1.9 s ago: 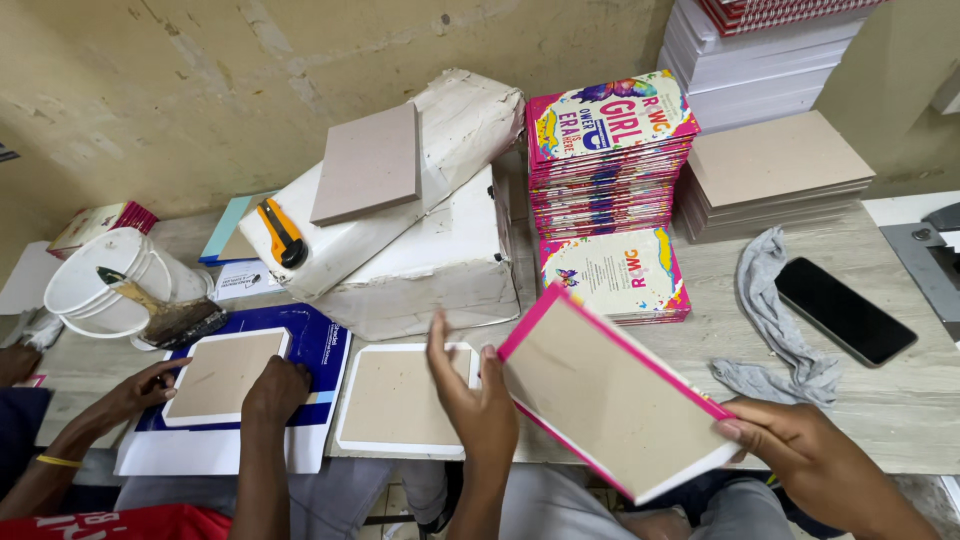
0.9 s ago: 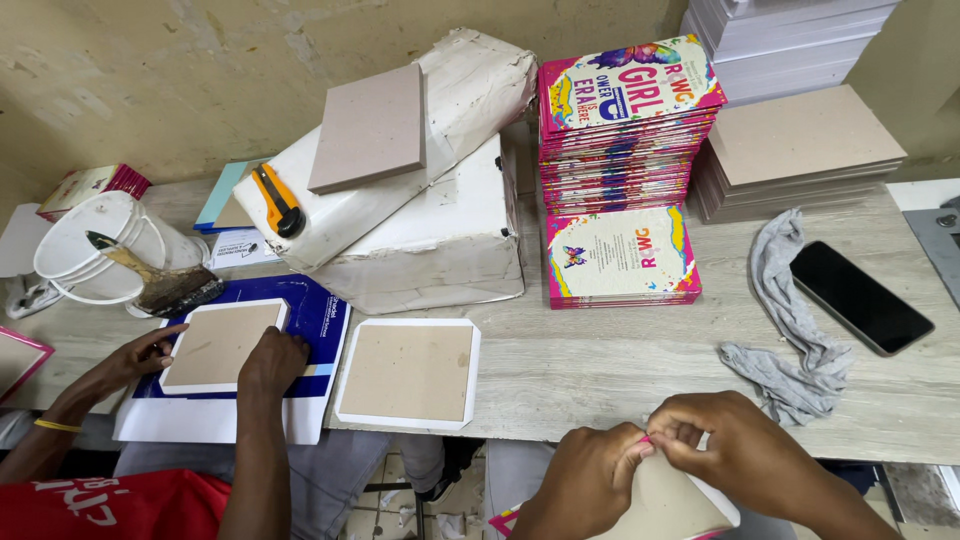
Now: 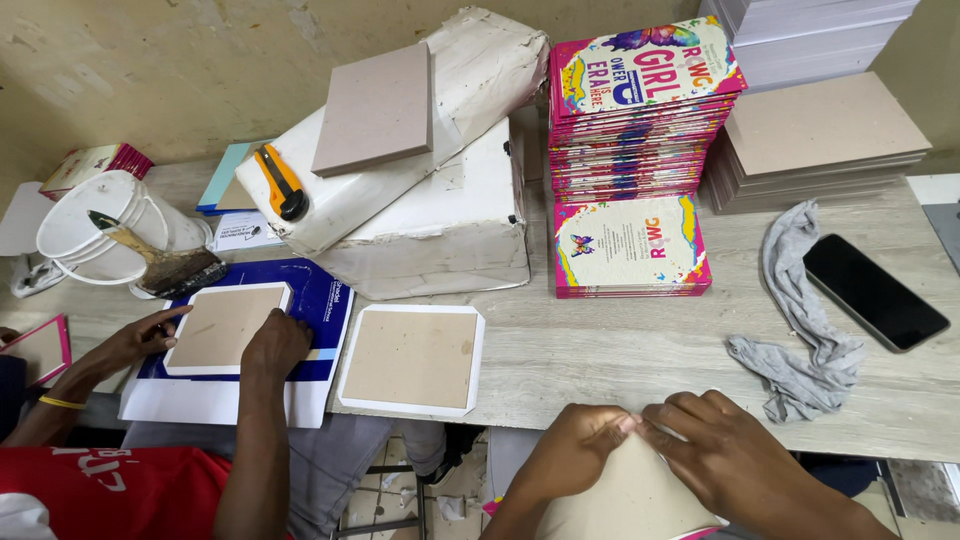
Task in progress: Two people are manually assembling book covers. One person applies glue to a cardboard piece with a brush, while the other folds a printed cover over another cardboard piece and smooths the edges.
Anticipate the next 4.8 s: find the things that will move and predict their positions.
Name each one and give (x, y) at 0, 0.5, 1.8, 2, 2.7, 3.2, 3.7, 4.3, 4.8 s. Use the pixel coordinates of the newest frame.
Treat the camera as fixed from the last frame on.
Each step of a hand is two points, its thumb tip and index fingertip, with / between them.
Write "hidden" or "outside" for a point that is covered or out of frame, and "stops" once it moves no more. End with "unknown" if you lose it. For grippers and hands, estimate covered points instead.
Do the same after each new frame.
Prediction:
pink-edged cardboard book cover: (630, 495) (624, 449) (687, 508) (688, 510) (707, 513) (713, 508) (650, 478) (621, 396) (607, 408)
left hand: (632, 418)/(617, 449) (563, 361)/(543, 406) (676, 447)/(683, 443) (684, 449)/(686, 445) (701, 436)/(679, 447) (594, 378)/(672, 441) (590, 397)/(566, 429) (590, 332)/(590, 314) (623, 357)/(625, 319)
right hand: (660, 449)/(630, 423) (704, 432)/(673, 417) (686, 457)/(690, 482) (690, 457)/(695, 483) (688, 460)/(690, 484) (742, 446)/(739, 474) (725, 422)/(691, 412) (678, 326)/(667, 315) (638, 365)/(643, 350)

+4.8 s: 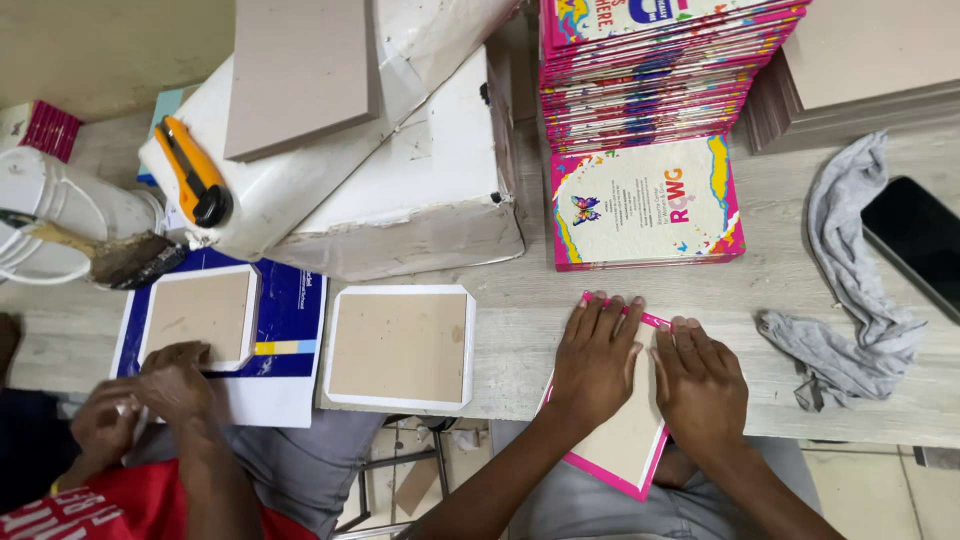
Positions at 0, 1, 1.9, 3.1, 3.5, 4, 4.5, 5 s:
pink-edged cardboard book cover: (618, 402) (602, 410) (599, 414) (714, 417) (699, 379) (660, 358) (663, 358) (676, 360)
grey cloth rag: (849, 285) (755, 277) (800, 283) (863, 282) stops
left hand: (637, 343)/(640, 300) (596, 375)/(619, 368) (604, 365)/(612, 343) (658, 378)/(644, 371) (672, 349)/(664, 354) (657, 337)/(667, 337) (650, 332)/(670, 334) (657, 340)/(666, 335)
right hand: (654, 350)/(660, 332) (712, 390)/(705, 395) (791, 372)/(775, 360) (815, 444)/(793, 427) (776, 382)/(767, 340) (687, 370)/(690, 328) (685, 338)/(680, 339) (708, 354)/(702, 337)

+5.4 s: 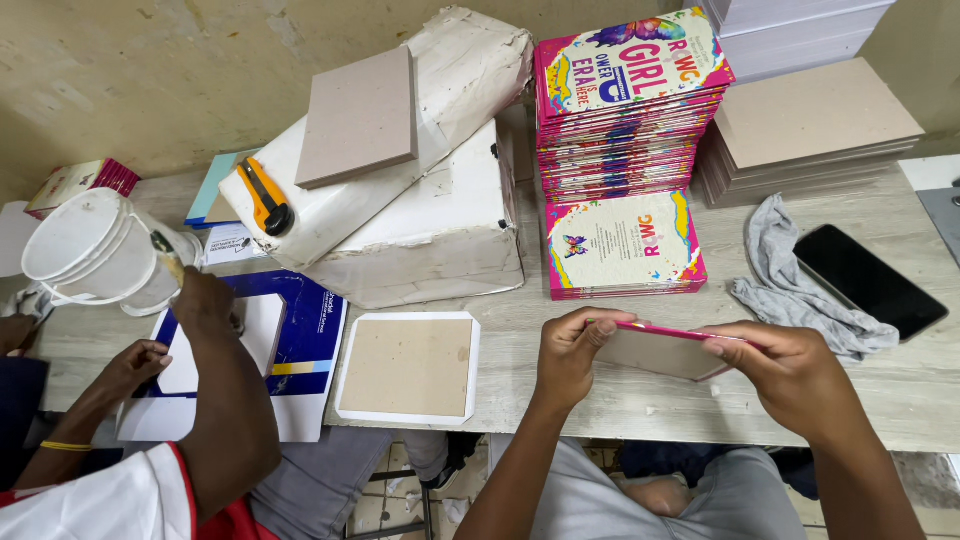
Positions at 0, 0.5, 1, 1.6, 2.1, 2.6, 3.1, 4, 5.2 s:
pink-edged cardboard book cover: (663, 351) (678, 356) (652, 381) (641, 357) (623, 245) stops
pink-edged cardboard book cover: (408, 368) (408, 368) (408, 368) (408, 368) (408, 368) (408, 368) (408, 368) (408, 368) (595, 405)
left hand: (615, 319)/(629, 317) (588, 350)/(601, 346) (536, 349)/(538, 390) (560, 396)/(572, 420) (585, 292)/(535, 263) (590, 290)/(541, 257) (588, 288)/(540, 253) (420, 424)/(377, 455) (551, 454)/(536, 422)
right hand: (716, 345)/(705, 344) (754, 362)/(729, 357) (760, 374)/(731, 418) (731, 388)/(704, 405) (657, 296)/(699, 266) (654, 291)/(702, 249) (649, 286)/(697, 246) (702, 330)/(729, 301) (647, 391)/(633, 388)

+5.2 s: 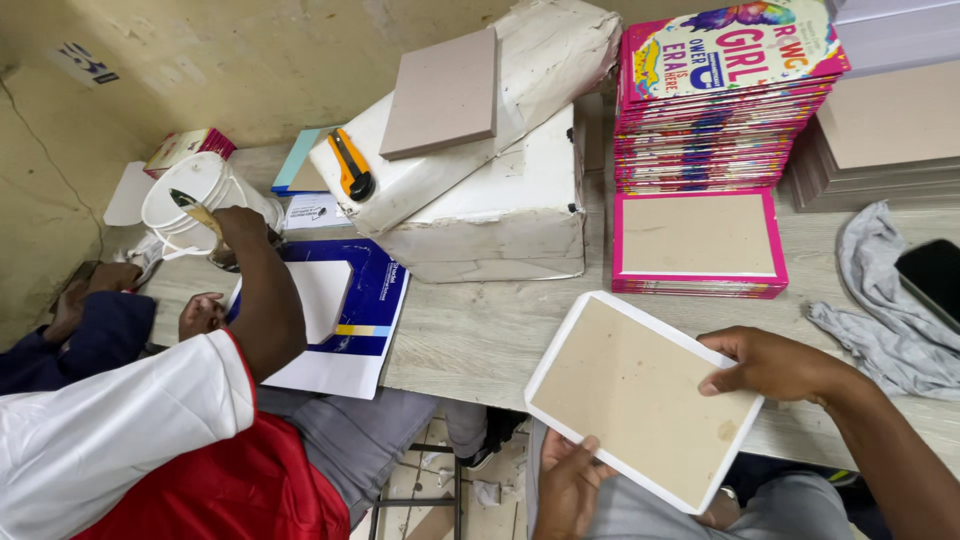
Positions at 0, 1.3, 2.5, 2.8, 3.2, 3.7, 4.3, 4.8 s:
pink-edged cardboard book cover: (645, 401) (691, 417) (687, 406) (682, 402) (679, 399) (676, 395) (676, 404) (675, 394)
grey cloth rag: (885, 312) (885, 312) (885, 312) (885, 312) (788, 277) (791, 268) (801, 272) (793, 268)
left hand: (595, 441)/(582, 409) (652, 359)/(651, 345) (725, 391)/(718, 335) (721, 395)/(714, 351) (724, 394)/(703, 369) (717, 397)/(695, 366) (716, 396)/(694, 363) (707, 394)/(670, 342)
right hand: (704, 391)/(689, 386) (748, 408)/(753, 376) (766, 392)/(753, 377) (801, 390)/(807, 361) (706, 356)/(696, 355) (712, 364)/(693, 365) (711, 361)/(700, 357) (724, 366)/(695, 370)

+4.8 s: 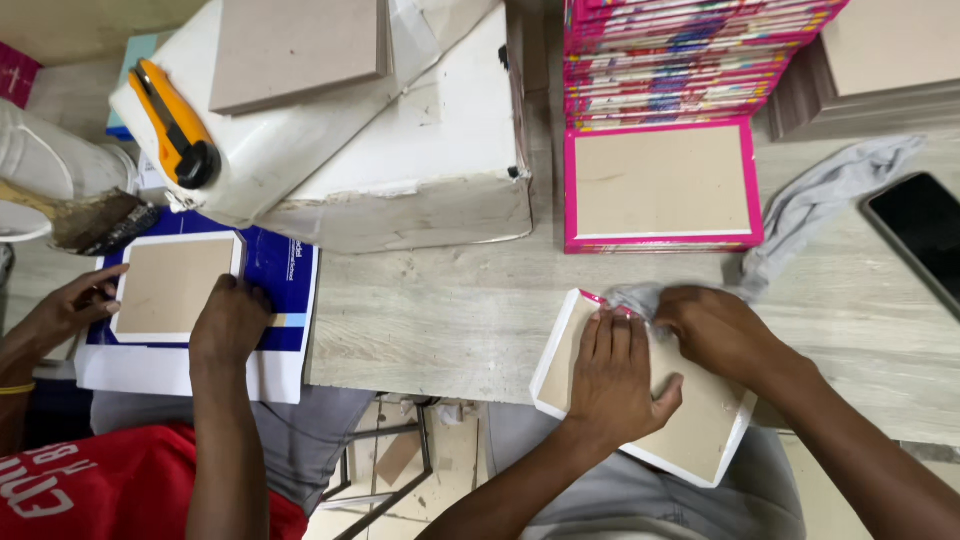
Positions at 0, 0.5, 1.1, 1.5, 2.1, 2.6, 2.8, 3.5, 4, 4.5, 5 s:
pink-edged cardboard book cover: (645, 386) (644, 387) (644, 387) (643, 380) (654, 399) (636, 384) (620, 382) (653, 403) (649, 347) (640, 383) (650, 394)
grey cloth rag: (783, 228) (761, 241) (828, 259) (787, 230) (864, 258) (850, 266) (850, 266) (850, 266) (850, 266) (850, 266) (834, 260)
left hand: (679, 377)/(637, 318) (657, 360)/(634, 349) (657, 367)/(630, 309) (656, 363)/(634, 332) (625, 424)/(638, 438) (608, 422)/(603, 418) (590, 414)/(589, 404) (590, 359)/(591, 327) (587, 288)/(593, 269) (661, 368)/(693, 320) (660, 372)/(684, 339)
right hand: (691, 331)/(660, 335) (625, 306)/(626, 316) (750, 350)/(737, 353) (636, 305)/(630, 313) (823, 337)/(823, 299) (744, 331)/(733, 322) (686, 368)/(672, 355) (706, 371)/(695, 339) (708, 328)/(714, 291) (706, 383)/(720, 346) (715, 323)/(704, 315)

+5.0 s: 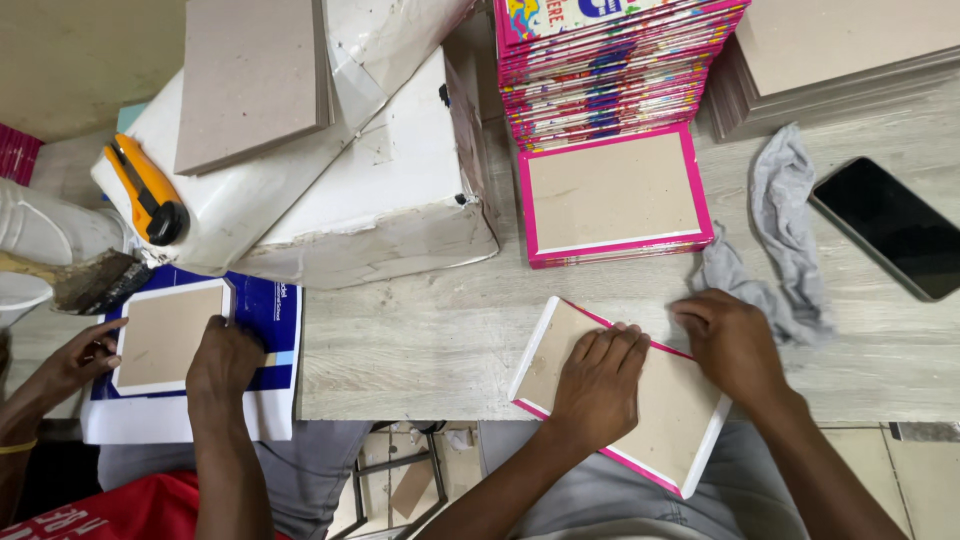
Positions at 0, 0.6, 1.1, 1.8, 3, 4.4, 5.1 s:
pink-edged cardboard book cover: (621, 395) (620, 390) (619, 384) (619, 388) (616, 388) (625, 392) (660, 403)
grey cloth rag: (780, 247) (752, 250) (741, 242) (755, 249) (703, 234) (805, 265) (801, 277)
left hand: (629, 372)/(647, 337) (628, 369)/(638, 345) (633, 363)/(633, 339) (636, 362)/(625, 326) (636, 361)/(594, 317) (624, 362)/(600, 328) (635, 440)/(600, 474)
right hand: (683, 319)/(672, 312) (672, 342)/(668, 356) (647, 332)/(637, 339) (666, 335)/(653, 337) (593, 309)/(592, 320) (771, 373)/(763, 393) (656, 323)/(646, 291)

